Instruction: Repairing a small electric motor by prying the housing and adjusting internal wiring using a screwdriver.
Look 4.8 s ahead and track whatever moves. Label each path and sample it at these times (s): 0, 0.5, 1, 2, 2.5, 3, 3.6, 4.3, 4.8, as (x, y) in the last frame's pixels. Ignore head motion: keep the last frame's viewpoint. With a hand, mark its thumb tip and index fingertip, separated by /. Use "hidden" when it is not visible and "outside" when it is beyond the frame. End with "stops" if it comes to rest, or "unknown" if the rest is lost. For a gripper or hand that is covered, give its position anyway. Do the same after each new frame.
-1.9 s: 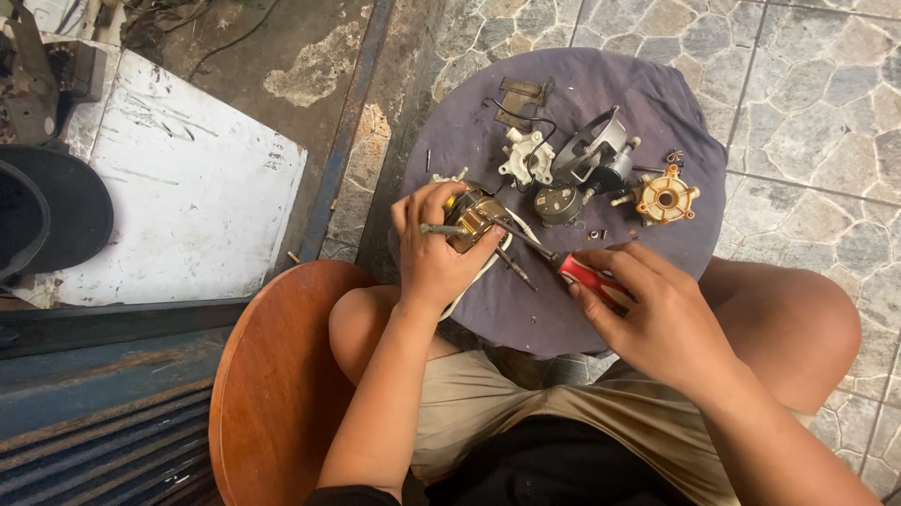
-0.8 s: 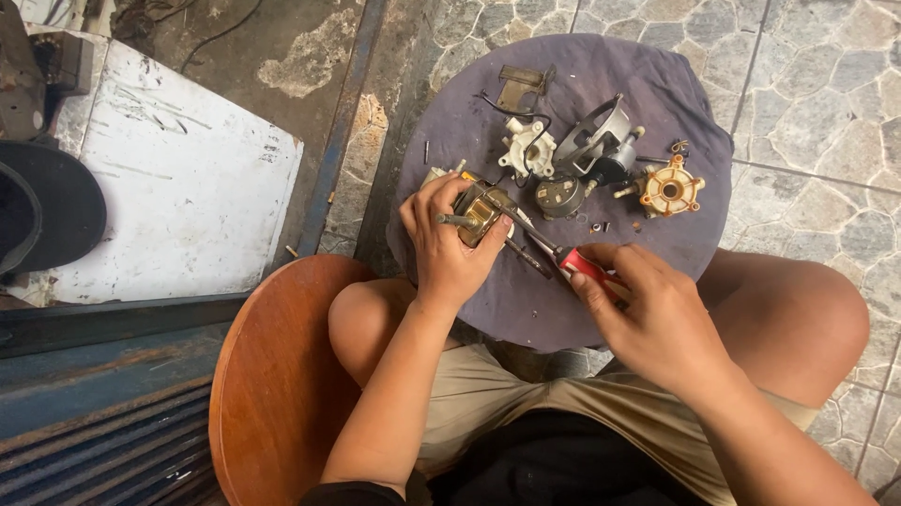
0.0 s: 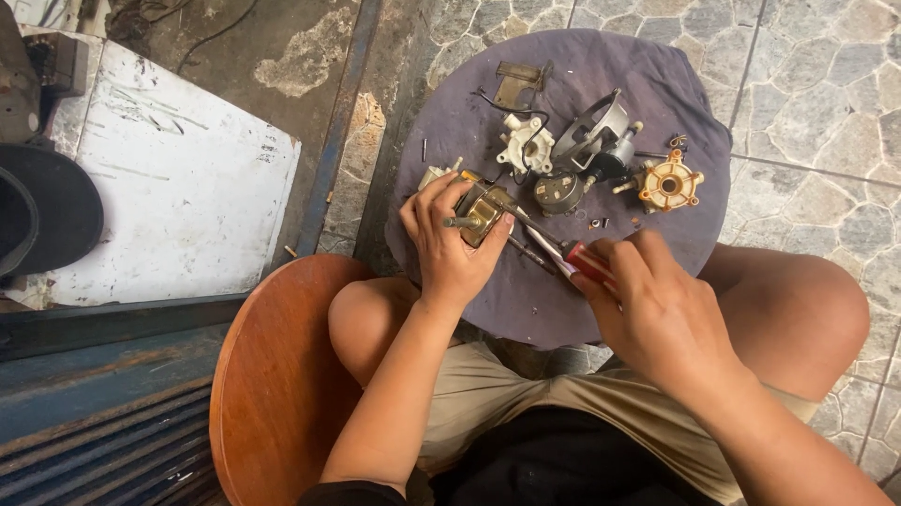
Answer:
red-handled screwdriver: (574, 254) (569, 257) (585, 250) (566, 238) (561, 250) (573, 251) (570, 251) stops
left hand: (510, 214)/(468, 188) (508, 213)/(468, 188) (487, 233)/(447, 177) (468, 275)/(456, 192) (502, 233)/(453, 178) (510, 212)/(470, 172) (509, 211)/(465, 169) (508, 212)/(474, 174) (507, 212)/(473, 173)
right hand: (584, 283)/(600, 249) (569, 273)/(575, 260) (587, 271)/(590, 254) (567, 263)/(574, 232) (566, 274)/(568, 241) (580, 273)/(586, 242) (577, 270)/(581, 244) (573, 266)/(584, 244) (562, 271)/(578, 251)

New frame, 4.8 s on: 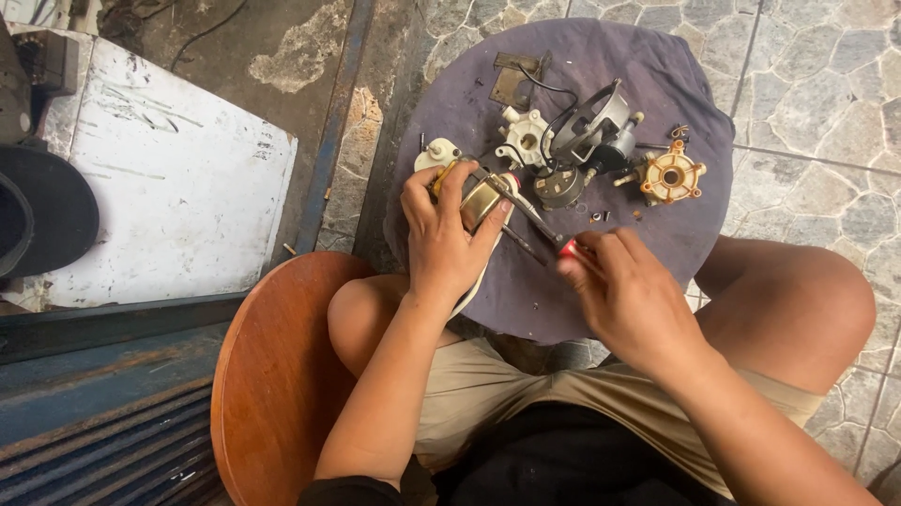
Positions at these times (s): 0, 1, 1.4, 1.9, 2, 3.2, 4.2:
small brass-colored electric motor with white cord: (470, 195) (458, 191) (461, 190) (455, 188) (455, 188) (451, 195) (461, 207)
red-handled screwdriver: (566, 249) (597, 252) (585, 247) (573, 255) (573, 256) (572, 267) (579, 282)
left hand: (507, 206)/(473, 167) (488, 211)/(445, 158) (471, 226)/(427, 169) (460, 218)/(414, 169) (463, 220)/(415, 169) (493, 228)/(435, 168) (498, 223)/(466, 190)
right hand: (563, 265)/(580, 245) (592, 277)/(601, 262) (588, 277)/(591, 244) (577, 288)/(580, 254) (578, 287)/(580, 254) (576, 301)/(574, 260) (580, 310)/(585, 274)

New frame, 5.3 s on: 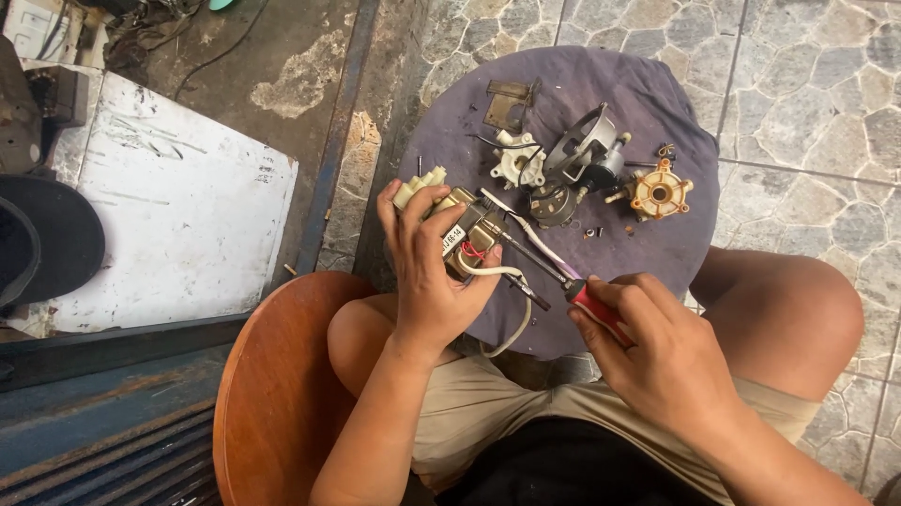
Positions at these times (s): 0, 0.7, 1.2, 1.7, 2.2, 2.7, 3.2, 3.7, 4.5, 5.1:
small brass-colored electric motor with white cord: (460, 228) (456, 229) (452, 233) (457, 228) (462, 217) (462, 216) (461, 212) (463, 210) (461, 231) (461, 208)
red-handled screwdriver: (579, 292) (574, 293) (586, 302) (567, 271) (540, 241) (540, 238) (539, 236) (541, 233) (546, 264) (542, 236)
left hand: (493, 243)/(460, 214) (492, 240)/(460, 213) (486, 263)/(441, 193) (474, 245)/(426, 187) (477, 234)/(444, 184) (475, 231)/(437, 177) (474, 229)/(437, 175) (477, 228)/(441, 175) (472, 265)/(434, 202) (475, 228)/(434, 172)
right hand: (580, 315)/(597, 294) (572, 319)/(592, 301) (587, 329)/(597, 297) (579, 314)/(580, 261) (550, 272)/(544, 251) (547, 265)/(544, 248) (549, 262)/(544, 245) (552, 262)/(550, 243) (550, 290)/(554, 267) (548, 266)/(551, 244)

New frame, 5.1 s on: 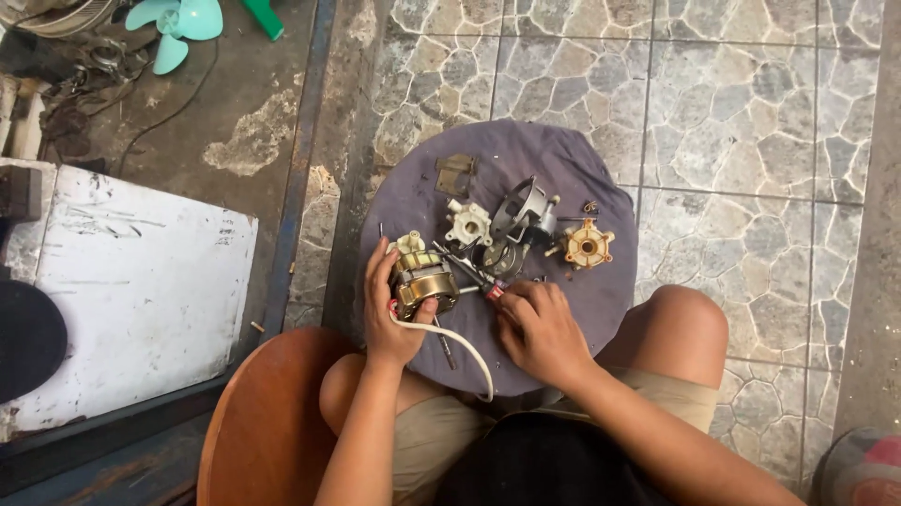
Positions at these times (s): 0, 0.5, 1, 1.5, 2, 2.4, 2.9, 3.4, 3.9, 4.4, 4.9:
red-handled screwdriver: (494, 292) (495, 294) (496, 298) (493, 299) (497, 302) (505, 312) (498, 310) (503, 310) (505, 317) (514, 325) (527, 332)
left hand: (435, 296)/(395, 251) (436, 298)/(395, 256) (430, 309)/(387, 274) (423, 317)/(389, 276) (443, 319)/(404, 260) (449, 313)/(398, 269) (448, 309)/(390, 273) (452, 298)/(412, 264) (451, 299)/(394, 253) (448, 303)/(387, 255) (444, 310)/(364, 249)
right hand: (502, 317)/(502, 300) (504, 321)/(502, 302) (504, 323)/(504, 306) (505, 322)/(503, 305) (508, 324)/(502, 305) (516, 326)/(512, 301) (505, 334)/(508, 294) (511, 325)/(512, 291) (519, 328)/(515, 302) (527, 337)/(522, 306) (543, 346)/(538, 314)

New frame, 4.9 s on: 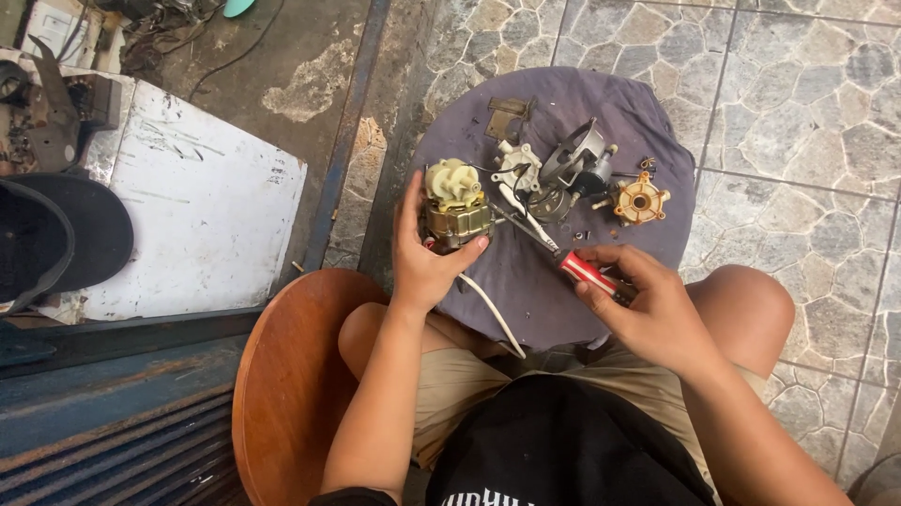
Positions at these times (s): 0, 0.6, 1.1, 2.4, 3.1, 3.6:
red-handled screwdriver: (570, 263) (565, 265) (537, 253) (528, 254) stops
left hand: (484, 243)/(413, 172) (476, 229)/(417, 178) (496, 233)/(416, 171) (474, 230)/(409, 177) (469, 242)/(403, 189) (461, 236)/(425, 200)
right hand: (582, 287)/(582, 255) (576, 289)/(578, 256) (544, 293)/(544, 251) (526, 178)/(520, 149) (532, 175)/(530, 152) (542, 171)/(545, 161)

